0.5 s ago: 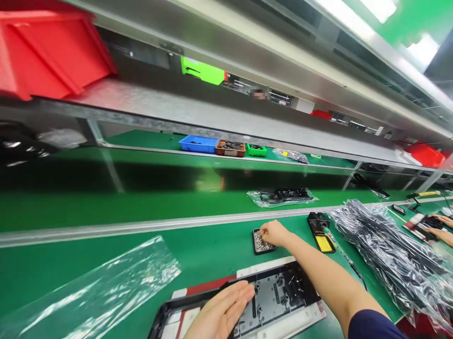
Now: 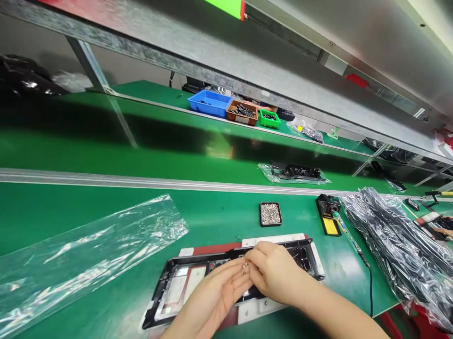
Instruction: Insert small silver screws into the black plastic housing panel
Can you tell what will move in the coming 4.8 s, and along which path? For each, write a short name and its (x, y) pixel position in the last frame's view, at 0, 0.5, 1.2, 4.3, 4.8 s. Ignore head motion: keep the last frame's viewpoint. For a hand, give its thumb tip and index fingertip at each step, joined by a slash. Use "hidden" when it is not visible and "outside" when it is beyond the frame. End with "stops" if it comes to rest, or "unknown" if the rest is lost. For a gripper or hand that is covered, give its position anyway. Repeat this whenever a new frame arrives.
bunch of small silver screws: (246, 266) (247, 269) (250, 275) hidden hidden
left hand: (245, 265)/(248, 258) (252, 267)/(257, 261) (247, 271)/(258, 265) unknown
right hand: (251, 270)/(247, 268) (268, 265)/(256, 272) (269, 268)/(264, 266) unknown

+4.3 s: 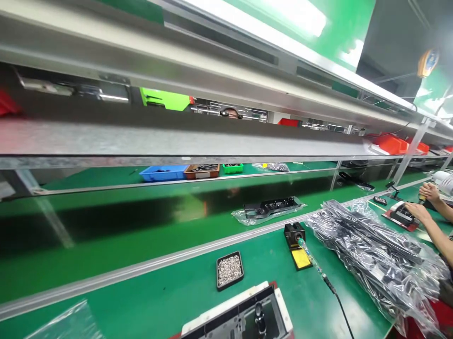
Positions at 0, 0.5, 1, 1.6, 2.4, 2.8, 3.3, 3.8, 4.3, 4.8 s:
small silver screw: hidden hidden hidden outside (242, 324) (246, 321) (244, 322) stops

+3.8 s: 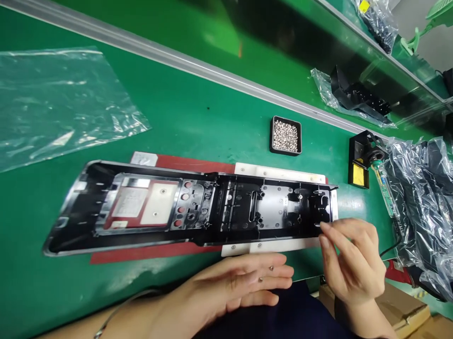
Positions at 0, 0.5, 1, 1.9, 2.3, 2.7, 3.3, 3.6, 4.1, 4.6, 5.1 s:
bunch of small silver screws: (265, 274) (263, 279) (256, 288) (249, 278) (249, 277) hidden hidden hidden (233, 280) (234, 273) hidden
small silver screw: hidden hidden hidden hidden hidden hidden hidden (254, 210) (252, 197) (257, 194) (258, 196)
left hand: (257, 269)/(280, 261) (249, 271)/(281, 245) (255, 298)/(284, 250) (242, 283)/(274, 253) (241, 278)/(273, 252) (242, 272)/(281, 239) (235, 275)/(275, 243) (233, 275)/(275, 246) (228, 300)/(272, 251) (234, 277)/(272, 246) (227, 271)/(273, 241)
right hand: (325, 235)/(321, 229) (284, 270)/(273, 270) (290, 283)/(273, 280) (307, 212)/(299, 219) (320, 228)/(316, 227) (264, 280)/(254, 272) (246, 296)/(246, 286) (266, 218)/(257, 221) (273, 195)/(257, 203) (280, 204)/(262, 198) (286, 226)/(272, 213)

